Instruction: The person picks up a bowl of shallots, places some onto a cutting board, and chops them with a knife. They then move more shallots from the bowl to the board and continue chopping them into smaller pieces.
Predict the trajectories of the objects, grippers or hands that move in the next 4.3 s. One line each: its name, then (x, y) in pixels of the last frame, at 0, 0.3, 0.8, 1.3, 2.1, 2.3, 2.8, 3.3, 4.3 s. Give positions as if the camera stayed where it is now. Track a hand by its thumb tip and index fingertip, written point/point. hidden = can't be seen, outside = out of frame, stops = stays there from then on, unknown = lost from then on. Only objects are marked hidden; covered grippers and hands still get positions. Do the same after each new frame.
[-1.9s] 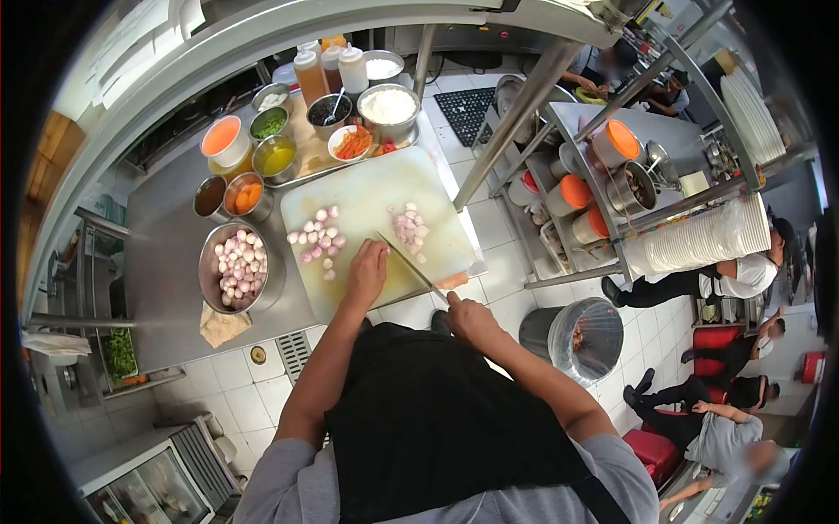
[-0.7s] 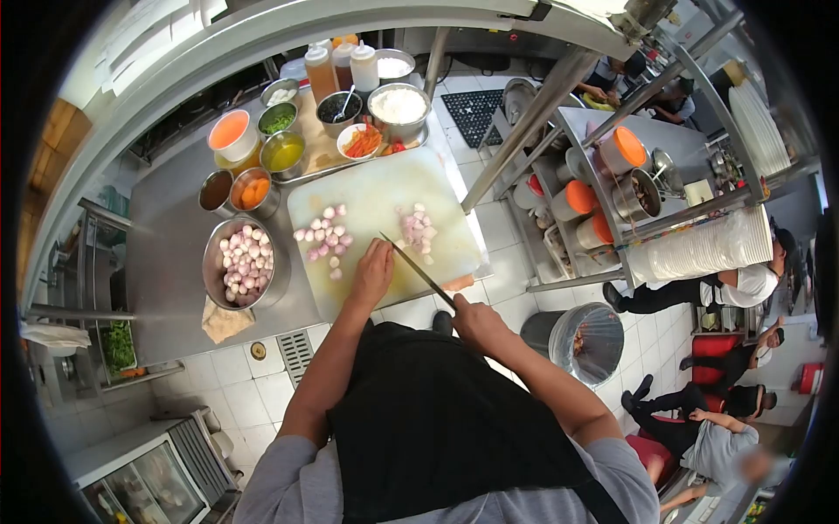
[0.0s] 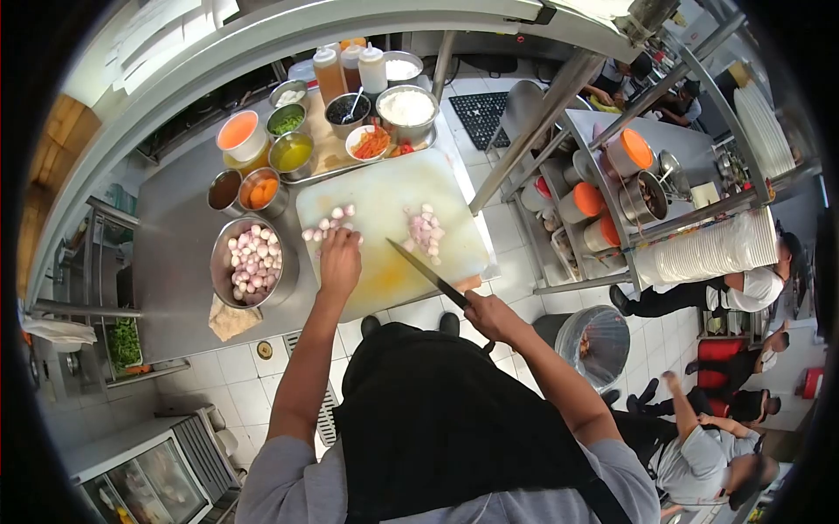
peeled shallot: hidden (387, 247) (387, 246) (388, 249) (403, 246) stops
left hand: (351, 249)/(358, 234) (381, 256)/(385, 246) (385, 252)/(387, 248) (385, 253)/(387, 248) (399, 251)/(400, 247) stops

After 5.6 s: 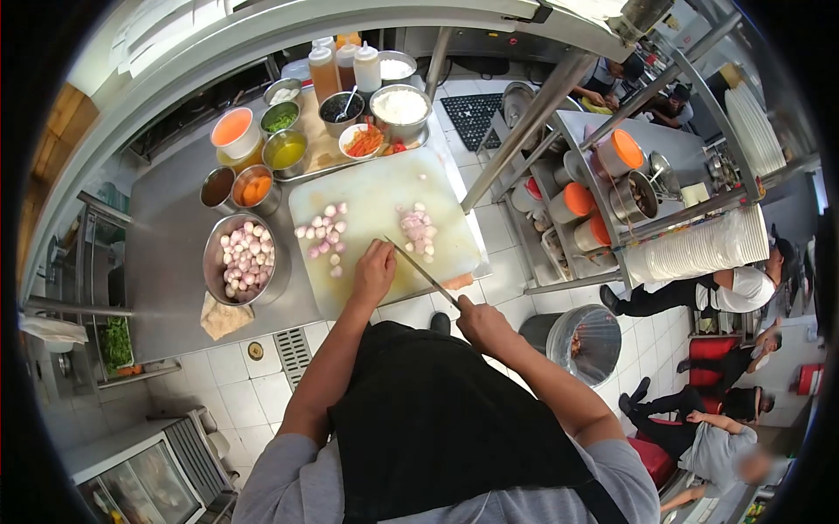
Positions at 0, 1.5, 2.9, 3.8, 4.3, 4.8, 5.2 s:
chef's knife: (423, 272) (436, 259) (419, 275) (418, 269) (417, 267) (416, 270) (423, 269)
left hand: (391, 256)/(392, 251) (342, 257)/(342, 244) (383, 252)/(383, 248) stops
right hand: (462, 318)/(467, 308) (474, 295)/(477, 287) (450, 310)/(453, 304) (456, 313)/(458, 301) stops

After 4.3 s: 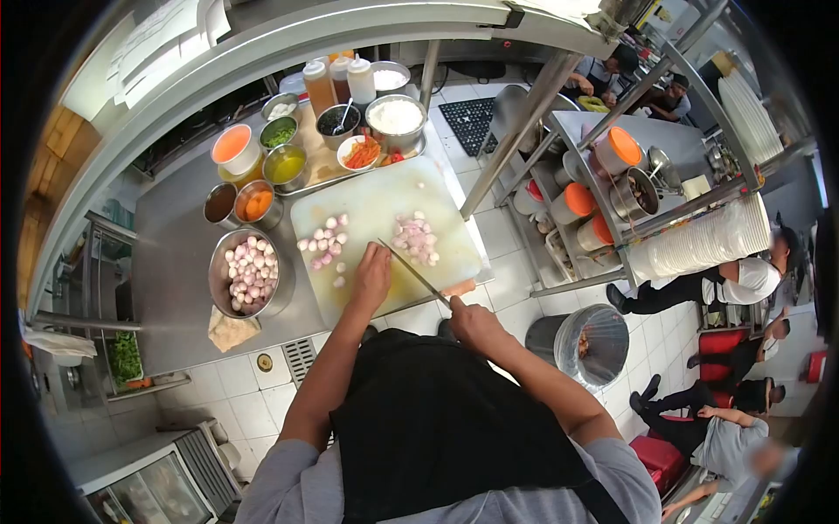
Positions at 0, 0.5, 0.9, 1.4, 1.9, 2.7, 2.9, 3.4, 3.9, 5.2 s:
left hand: (387, 257)/(387, 256) (387, 258)/(388, 256) (390, 260)/(390, 254) (388, 259)/(389, 257) (387, 261)/(388, 259) (387, 263)/(387, 260) (387, 262)/(388, 259) (339, 254)/(340, 243) (384, 262)/(387, 257) (390, 257)/(392, 254)
right hand: (454, 320)/(458, 309) (451, 319)/(457, 310) (457, 317)/(463, 308) (455, 322)/(460, 311) (458, 317)/(459, 306) (457, 321)/(461, 310) (455, 313)/(459, 303) (463, 304)/(466, 299) (454, 317)/(457, 306) (454, 314)/(459, 304)

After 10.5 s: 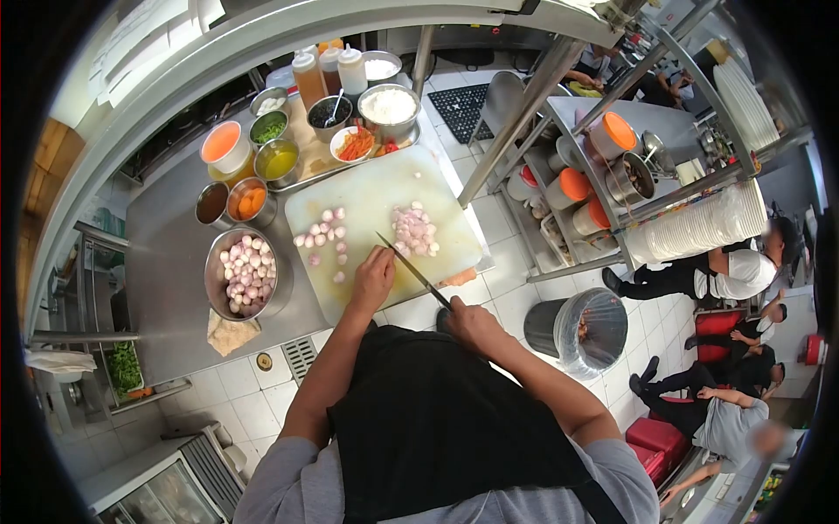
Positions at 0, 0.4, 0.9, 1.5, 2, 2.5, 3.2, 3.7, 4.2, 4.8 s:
chef's knife: (417, 274) (416, 274) (414, 273) (438, 270) (458, 273) (424, 285) (417, 271) (413, 269) (409, 272) (426, 268)
left hand: (390, 261)/(392, 253) (390, 262)/(393, 255) (390, 263)/(392, 254) (402, 266)/(396, 237) (414, 257)/(411, 232) (341, 256)/(341, 244) (378, 246)/(378, 245) (380, 246)/(381, 247) (381, 249)/(380, 246) (387, 251)/(389, 245)
right hand: (450, 320)/(458, 311) (449, 320)/(455, 309) (446, 313)/(452, 307) (470, 310)/(478, 299) (491, 320)/(499, 296) (463, 315)/(461, 307) (446, 311)/(451, 301) (446, 313)/(446, 295) (443, 313)/(445, 300) (457, 311)/(463, 299)

